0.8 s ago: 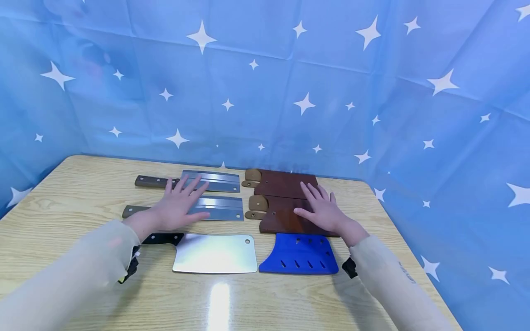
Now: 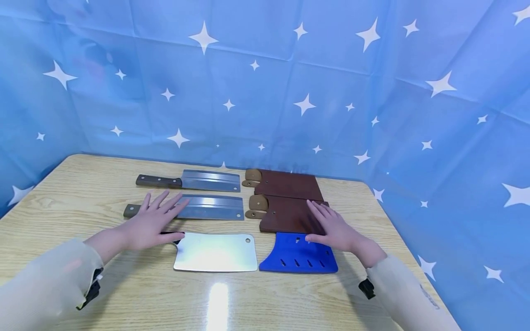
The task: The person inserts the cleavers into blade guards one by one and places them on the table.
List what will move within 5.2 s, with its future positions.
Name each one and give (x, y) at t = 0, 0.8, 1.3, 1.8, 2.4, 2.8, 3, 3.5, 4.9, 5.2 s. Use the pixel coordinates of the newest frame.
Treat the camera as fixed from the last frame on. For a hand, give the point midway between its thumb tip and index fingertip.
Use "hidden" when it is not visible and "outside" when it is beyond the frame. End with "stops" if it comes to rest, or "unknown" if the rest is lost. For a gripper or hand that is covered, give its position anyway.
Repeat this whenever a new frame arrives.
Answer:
black-handled cleaver: (198, 247) (198, 247) (198, 247) (198, 246) (197, 239) (210, 218) (213, 217) (214, 219) (217, 235) (214, 245)
blue plastic blade guard: (301, 254) (301, 254) (301, 255) (302, 257) (303, 259) (299, 244) (298, 243) (297, 241) (297, 241) (296, 250)
left hand: (193, 218) (179, 231) (175, 240) (170, 240) (165, 236) (178, 222) (181, 221) (183, 222) (184, 235) (183, 241)
right hand: (313, 219) (312, 243) (312, 251) (314, 256) (319, 259) (318, 247) (317, 245) (316, 245) (316, 243) (314, 248)

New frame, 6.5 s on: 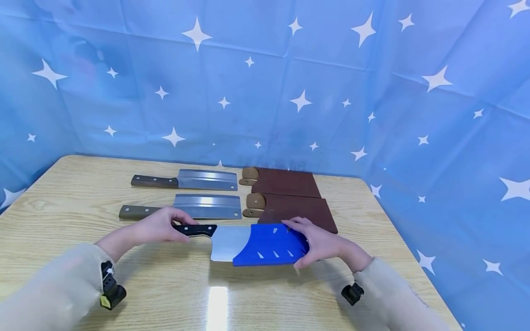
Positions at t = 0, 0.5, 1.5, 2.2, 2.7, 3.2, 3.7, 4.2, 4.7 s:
blue plastic blade guard: (274, 245) (262, 245) (262, 252) (260, 256) stops
left hand: (201, 233) (207, 234) (197, 242) (195, 244) (180, 216) (169, 211) (158, 216) (156, 219) (156, 213)
right hand: (294, 242) (282, 242) (283, 251) (280, 257) (298, 211) (306, 212) (313, 216) stops

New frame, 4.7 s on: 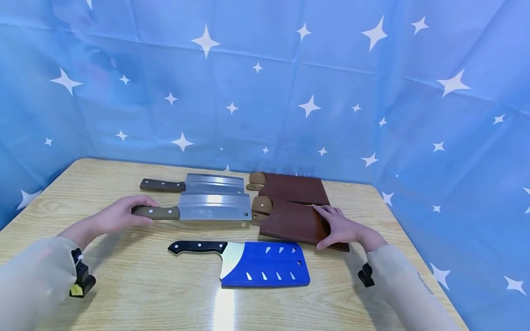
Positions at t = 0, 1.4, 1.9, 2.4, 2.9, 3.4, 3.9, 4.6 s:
cleaver with light wooden handle: (190, 209) (205, 213) (212, 212) (216, 213) (222, 213) (220, 214) stops
brown leather sheath: (297, 222) (283, 220) (276, 218) (271, 216) (265, 215) (261, 216) (257, 215) (255, 217)
left hand: (163, 216) (179, 218) (187, 217) (191, 217) (199, 216) (205, 216) (212, 215) (219, 217)
right hand: (322, 225) (305, 221) (299, 218) (294, 217) (288, 215) (285, 215) (280, 215) (278, 217)

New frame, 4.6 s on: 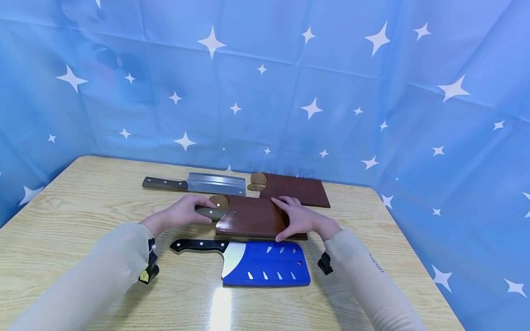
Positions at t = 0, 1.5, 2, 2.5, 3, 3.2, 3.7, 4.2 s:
left hand: (221, 216) (221, 216) (201, 187) (189, 180) (179, 185) (179, 187) (178, 185) (174, 183)
right hand: (279, 218) (280, 221) (299, 190) (300, 188) (307, 190) (307, 192) (310, 196) (313, 196)

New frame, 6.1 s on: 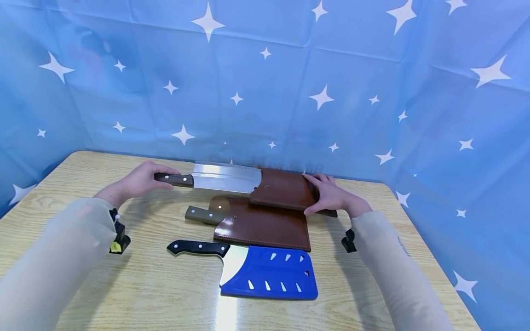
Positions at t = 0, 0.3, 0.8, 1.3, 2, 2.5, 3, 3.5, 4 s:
cleaver with dark wooden handle: (203, 178) (210, 178) (218, 178) (226, 180) (225, 179) (221, 178) stops
brown leather sheath: (290, 190) (285, 188) (276, 185) (268, 185) (265, 183) (262, 182) (261, 183) (256, 184) (256, 184)
left hand: (182, 181) (190, 182) (199, 181) (208, 183) (215, 179) (221, 177) (227, 178) stops
right hand: (311, 193) (307, 190) (298, 187) (290, 186) (288, 185) (284, 184) (282, 183) (278, 185) (278, 186)

